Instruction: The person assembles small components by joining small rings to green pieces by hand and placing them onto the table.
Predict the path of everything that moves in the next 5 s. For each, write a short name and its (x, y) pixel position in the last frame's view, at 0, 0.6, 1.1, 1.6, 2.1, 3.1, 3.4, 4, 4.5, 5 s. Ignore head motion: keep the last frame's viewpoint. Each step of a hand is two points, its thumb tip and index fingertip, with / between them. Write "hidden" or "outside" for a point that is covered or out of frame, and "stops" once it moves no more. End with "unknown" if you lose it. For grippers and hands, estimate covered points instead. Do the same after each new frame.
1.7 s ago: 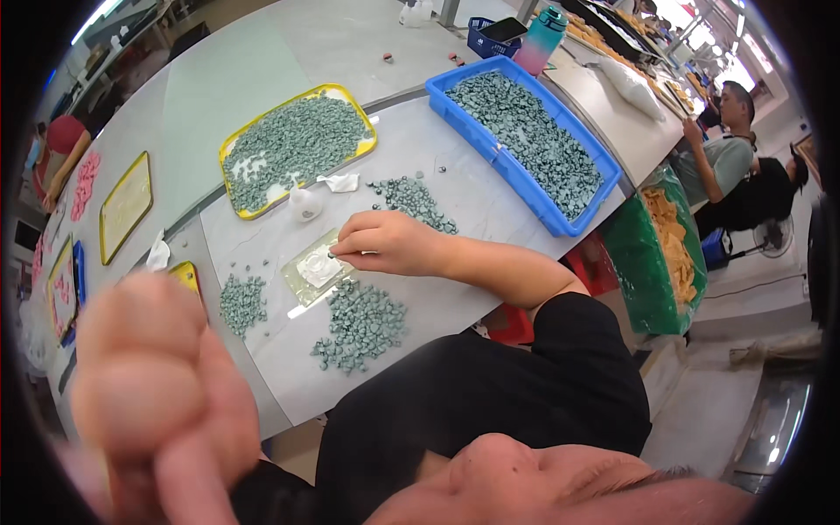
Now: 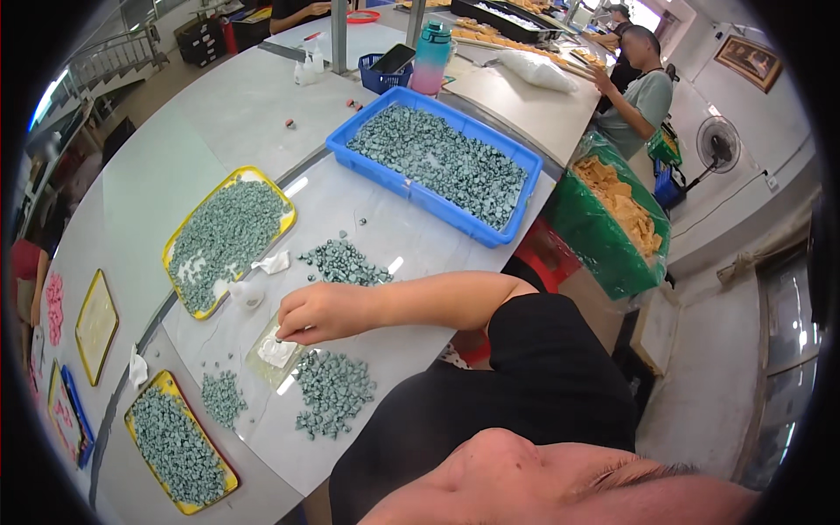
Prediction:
small dark green ring: (278, 339) (281, 341) (273, 312) (264, 322) (263, 330) (259, 328) (253, 327) (260, 331) (247, 339) (239, 346)
handful of small green pieces: hidden hidden hidden hidden hidden (189, 380) (187, 384) (211, 386) (228, 385) hidden
right hand: (295, 342)/(287, 338) (298, 344)/(289, 340) (286, 318)/(276, 314) (278, 318)/(267, 317) (277, 325)/(264, 324) (272, 323)/(260, 323) (264, 324)/(255, 323) (267, 328)/(263, 326) (262, 337)/(245, 337) (260, 344)/(238, 343)

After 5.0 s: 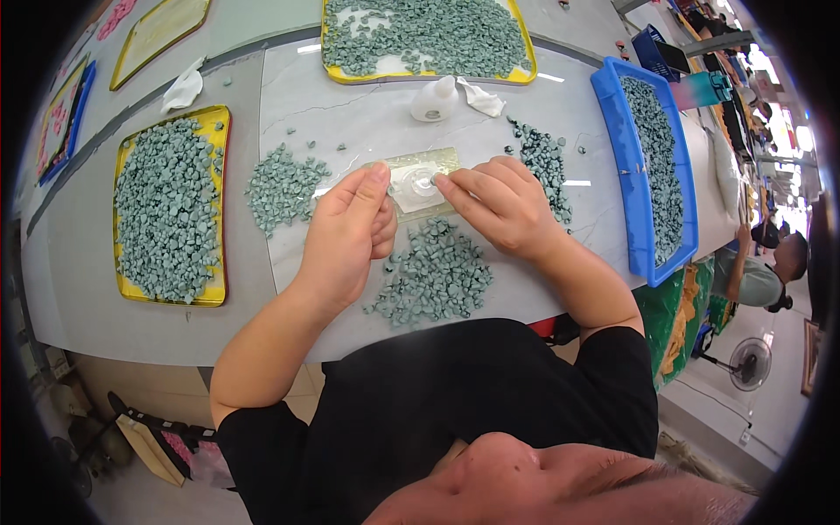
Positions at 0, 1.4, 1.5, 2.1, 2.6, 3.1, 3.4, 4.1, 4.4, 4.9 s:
small dark green ring: (434, 180) (449, 208) (448, 211) (445, 219) (446, 215) (449, 213) (451, 211) hidden hidden hidden
handful of small green pieces: hidden hidden hidden hidden hidden hidden hidden (408, 240) (392, 227) (366, 206)
left hand: (379, 166)/(383, 198) (428, 202)/(433, 232) (429, 202)/(433, 235) (432, 218)/(435, 241) (432, 218)/(437, 237) (440, 213)/(441, 239) (439, 207)/(437, 234) (420, 192)/(423, 186) (377, 167)/(396, 186) (361, 158)/(385, 158)
right hand: (465, 203)/(445, 179) (465, 219)/(462, 205) (465, 224)/(462, 211) (454, 230)/(455, 221) (454, 228)/(458, 217) (456, 226)/(464, 217) (465, 225)/(463, 214) (518, 158)/(520, 145) (488, 177)/(482, 160) (484, 196)/(471, 177)

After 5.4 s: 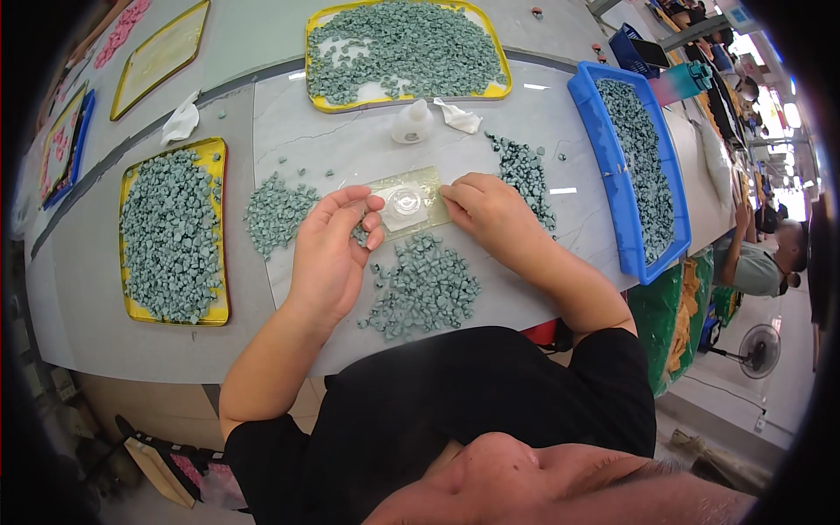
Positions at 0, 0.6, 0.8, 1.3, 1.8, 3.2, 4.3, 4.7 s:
small dark green ring: (441, 192) (412, 198) (412, 200) (421, 202) (410, 225) (409, 224) hidden hidden
left hand: (358, 204)/(372, 188) (359, 200)/(379, 192) (364, 199)/(375, 193) (382, 209)/(398, 223) (392, 216)/(401, 248) (395, 225)/(393, 258) (373, 209)/(397, 203) (331, 180)/(347, 171)
right hand: (452, 207)/(449, 194) (445, 221)/(423, 197) (439, 219)/(424, 197) (431, 209)/(427, 205) (428, 241)/(424, 226) (422, 237)/(414, 220) (494, 192)/(487, 180) (479, 188)/(474, 173)

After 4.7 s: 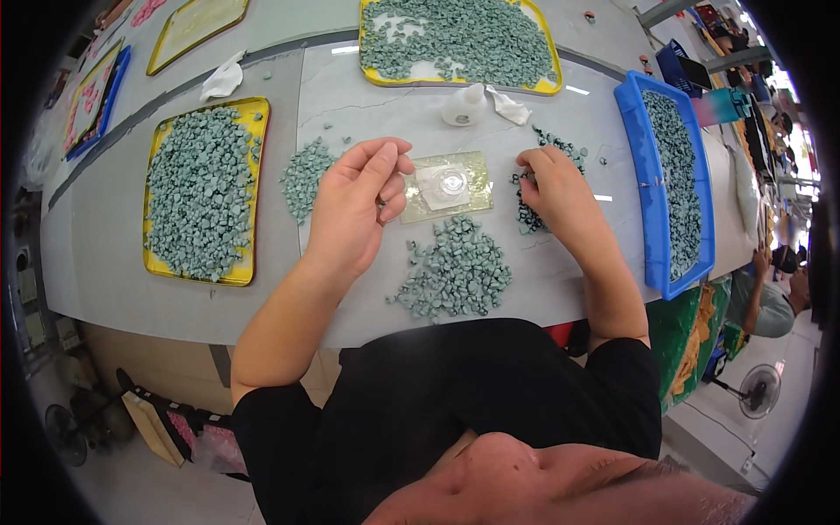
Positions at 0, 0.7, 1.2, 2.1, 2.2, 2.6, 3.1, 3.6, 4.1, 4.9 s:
small dark green ring: hidden (470, 196) (490, 184) (497, 177) (489, 177) (472, 180) (471, 190) (462, 205) (457, 210) (471, 210)
left hand: (391, 151)/(407, 145) (398, 157)/(410, 155) (411, 168)/(414, 164) (438, 180)/(440, 178) (437, 181)/(441, 192) (435, 182)/(440, 207) (443, 193)/(450, 217) (443, 197)/(450, 225) (443, 211)/(444, 231) (461, 221)/(464, 231)
right hand: (528, 181)/(525, 166) (486, 201)/(482, 190) (494, 192)/(501, 184) (517, 203)/(512, 186) (514, 203)/(503, 179) (499, 204)/(486, 184) (482, 204)/(482, 194) (475, 219)/(475, 209) (468, 227)/(469, 212) (481, 223)/(479, 207)

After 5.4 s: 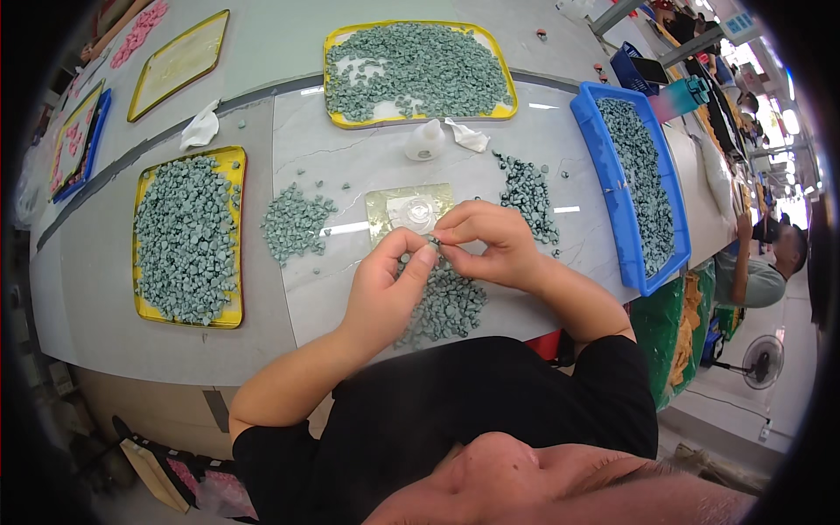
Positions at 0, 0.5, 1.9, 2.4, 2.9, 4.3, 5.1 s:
small dark green ring: hidden hidden (423, 227) (428, 203) (415, 212) (417, 238) (416, 232)
handful of small green pieces: (404, 260) (405, 246) hidden (364, 228) hidden hidden hidden
left hand: (429, 251)/(429, 260) (420, 250)/(427, 240) (412, 232)/(424, 228) (387, 217)/(390, 204) (376, 212)/(386, 210) (401, 234)/(403, 250) (405, 234)/(401, 239)
right hand: (448, 247)/(439, 234) (482, 198)/(482, 188) (440, 240)/(431, 226) (452, 218)/(437, 201) (441, 228)/(423, 212) (429, 250)/(422, 240) (433, 240)/(422, 226)

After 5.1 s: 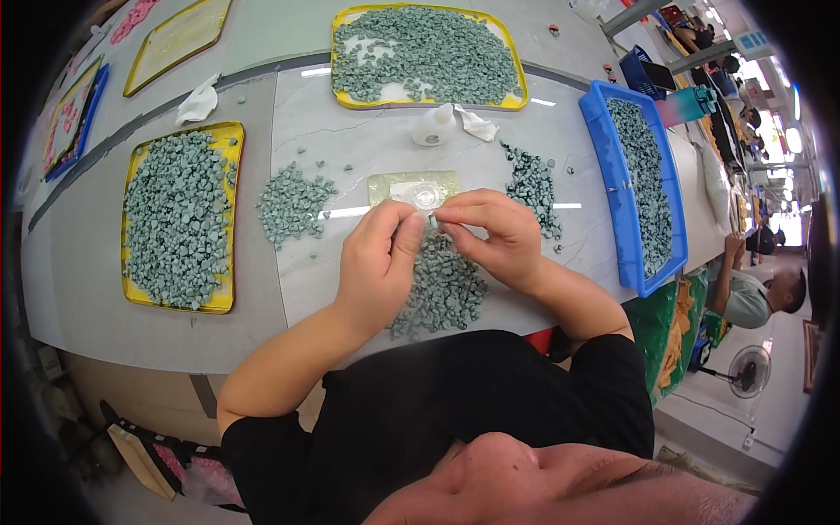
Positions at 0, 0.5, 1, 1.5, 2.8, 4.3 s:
small dark green ring: hidden hidden hidden hidden (443, 217) (429, 227)
left hand: (421, 220)/(416, 226) (429, 229)/(421, 234) (422, 232)/(418, 239) (436, 234)/(426, 245) (432, 229)/(437, 222) (411, 209)/(417, 244)
right hand: (448, 228)/(439, 212) (449, 240)/(443, 224) (445, 234)/(438, 218) (473, 206)/(465, 190) (461, 233)/(453, 216) (440, 239)/(441, 228)

